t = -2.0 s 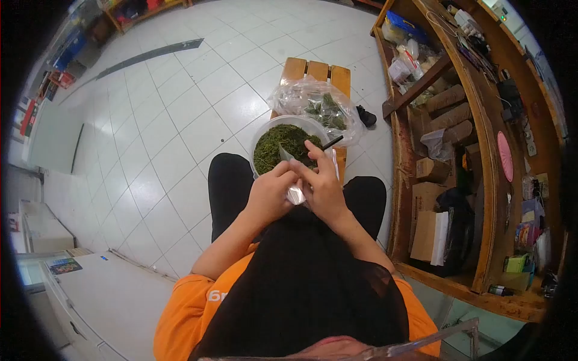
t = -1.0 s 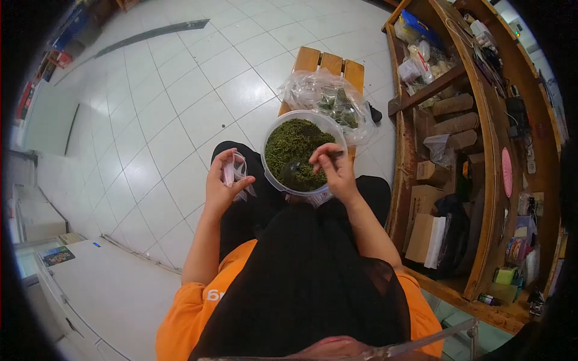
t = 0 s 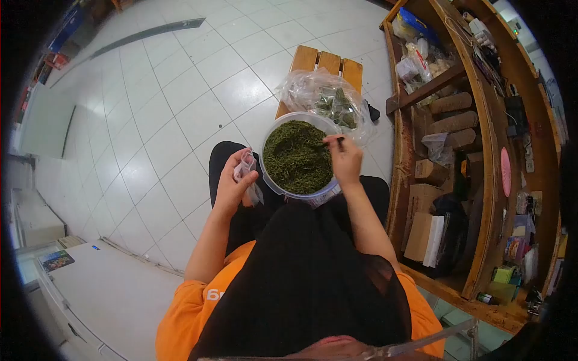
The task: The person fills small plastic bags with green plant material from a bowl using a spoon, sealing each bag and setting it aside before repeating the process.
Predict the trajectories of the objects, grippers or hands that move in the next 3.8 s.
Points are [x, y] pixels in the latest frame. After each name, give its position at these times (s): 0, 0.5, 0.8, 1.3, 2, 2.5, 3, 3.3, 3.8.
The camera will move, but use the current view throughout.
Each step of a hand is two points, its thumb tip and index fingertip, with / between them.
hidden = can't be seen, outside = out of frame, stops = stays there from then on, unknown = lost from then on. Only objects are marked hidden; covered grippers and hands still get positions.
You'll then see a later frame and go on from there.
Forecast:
black spoon: [322, 145] [329, 145] [347, 141] [339, 156] [318, 161] [307, 163] hidden hidden hidden
stack of empty small plastic bags: [247, 180] [254, 179] [281, 170] [288, 162] [269, 168] [264, 163] [281, 186] [261, 163] [277, 193]
small clear zip bag: [247, 164] [262, 169] [291, 162] [300, 157] [291, 165] [284, 164] hidden hidden hidden
small clear zip bag: hidden hidden hidden hidden hidden hidden hidden [286, 159] [293, 182]
left hand: [259, 175]/[248, 151] [270, 183]/[259, 149] [297, 177]/[288, 146] [306, 164]/[292, 139] [281, 154]/[279, 151] [277, 155]/[275, 143] [296, 170]/[306, 161] [278, 155]/[273, 140] [274, 160]/[298, 158]
right hand: [334, 137]/[332, 137] [338, 134]/[333, 136] [369, 125]/[357, 130] [338, 165]/[339, 157] [307, 156]/[310, 151] [288, 160]/[292, 163] [300, 174]/[296, 162] [304, 163]/[308, 155] [299, 182]/[297, 175]

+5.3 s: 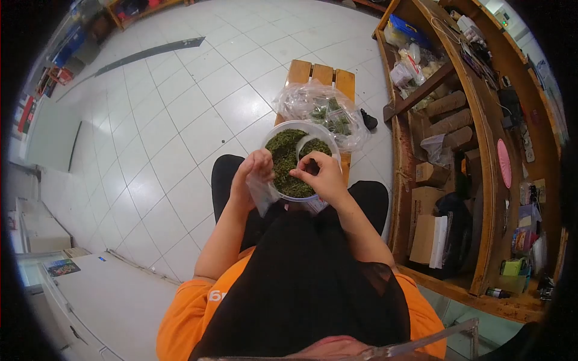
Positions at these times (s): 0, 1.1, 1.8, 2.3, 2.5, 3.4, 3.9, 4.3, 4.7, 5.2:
black spoon: hidden hidden [308, 158] [340, 142] [324, 150] [329, 161] [322, 147] [329, 158] [322, 162] [312, 168]
stack of empty small plastic bags: [260, 191] [249, 172] [244, 170] [284, 167] [284, 165] [267, 171] [273, 182] [278, 193] hidden hidden
small clear zip bag: [304, 150] [288, 172] [254, 161] [291, 164] [294, 159] [281, 172] hidden hidden hidden hidden
small clear zip bag: hidden hidden hidden hidden hidden hidden hidden [288, 176] [301, 153] [281, 162]
left hand: [250, 168]/[253, 168] [287, 180]/[293, 155] [270, 174]/[251, 144] [294, 176]/[290, 147] [299, 173]/[289, 145] [276, 167]/[277, 164] [277, 166]/[276, 138] [286, 181]/[301, 155] [296, 169]/[288, 163] [278, 169]/[273, 173]
right hand: [292, 172]/[302, 169] [292, 178]/[289, 160] [309, 150]/[307, 154] [351, 133]/[343, 136] [328, 153]/[327, 150] [288, 167]/[288, 161] [305, 141]/[302, 137] [294, 174]/[293, 167] stops

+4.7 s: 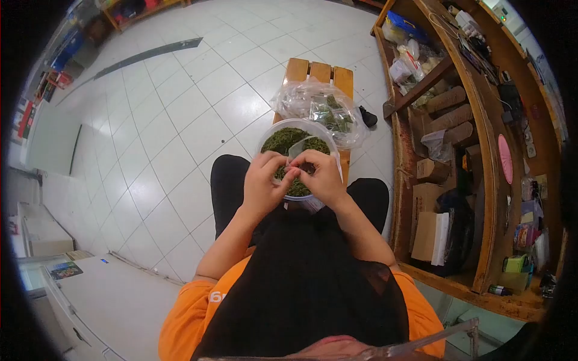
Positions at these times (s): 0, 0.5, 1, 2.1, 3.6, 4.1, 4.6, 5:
black spoon: [319, 160] [309, 166] hidden hidden [325, 143] [307, 160] [325, 156] [316, 144]
stack of empty small plastic bags: hidden hidden hidden [242, 166] [281, 162] [263, 168] [263, 173] [272, 178]
small clear zip bag: [297, 151] [278, 160] [278, 167] [250, 157] [292, 156] [285, 165] [281, 171] hidden
left hand: [292, 167]/[284, 162] [275, 168]/[269, 171] [279, 170]/[278, 153] [262, 170]/[244, 137] [302, 169]/[287, 141] [277, 164]/[274, 156] [273, 164]/[276, 160] [280, 170]/[276, 136]
right hand: [289, 169]/[292, 165] [291, 170]/[292, 162] [286, 176]/[282, 157] [274, 179]/[272, 171] [336, 146]/[333, 141] [294, 161]/[294, 153] [289, 162]/[293, 162] [298, 142]/[296, 140]

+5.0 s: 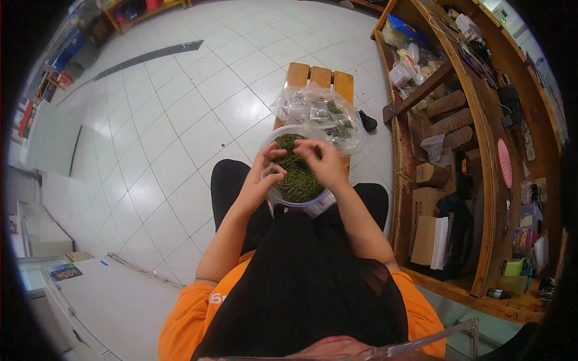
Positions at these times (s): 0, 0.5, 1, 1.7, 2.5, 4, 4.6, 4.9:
black spoon: [317, 152] hidden hidden hidden hidden [314, 188] [314, 188] [315, 176]
stack of empty small plastic bags: [273, 186] [261, 169] [268, 183] [258, 185] [249, 187] [295, 321] [307, 275] [276, 221]
small clear zip bag: hidden [282, 170] [293, 152] [282, 173] [299, 169] [309, 152] [306, 159] [296, 176]
left hand: [281, 178]/[277, 144] [276, 170]/[272, 155] [284, 173]/[284, 171] [283, 178]/[285, 158] [300, 180]/[286, 167] outside [260, 332]/[274, 290] [296, 188]/[308, 163]
right hand: [299, 149]/[297, 147] [297, 169]/[298, 164] [291, 175]/[291, 171] [289, 177]/[285, 161] [309, 162]/[304, 157] [324, 168]/[328, 168] [322, 171]/[320, 158] [300, 182]/[302, 172]

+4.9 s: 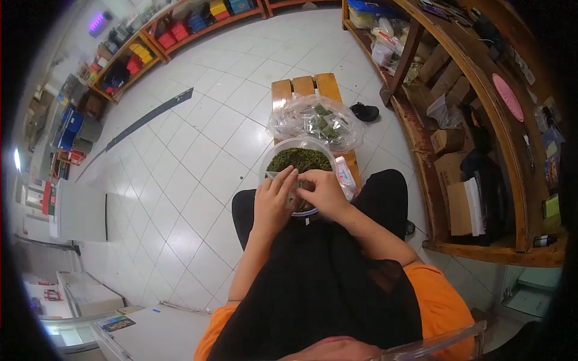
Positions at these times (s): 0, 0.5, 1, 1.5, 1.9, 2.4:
black spoon: [302, 182] [302, 165] [302, 151] [301, 161] [314, 144] [302, 168]
stack of empty small plastic bags: [264, 231] [260, 205] [259, 204] [257, 206] [281, 183] [277, 179]
small clear zip bag: [291, 187] [263, 191] [256, 193] [256, 194] [288, 177] [283, 173]
left hand: [296, 198]/[296, 172] [275, 195]/[258, 176] [274, 203]/[257, 183] [273, 203]/[256, 183] [299, 184]/[283, 169] [295, 176]/[274, 163]
right hand: [296, 191]/[296, 181] [307, 199]/[296, 197] [304, 152]/[306, 150] [302, 158]/[301, 158] [316, 139]/[315, 140] [296, 172]/[295, 163]

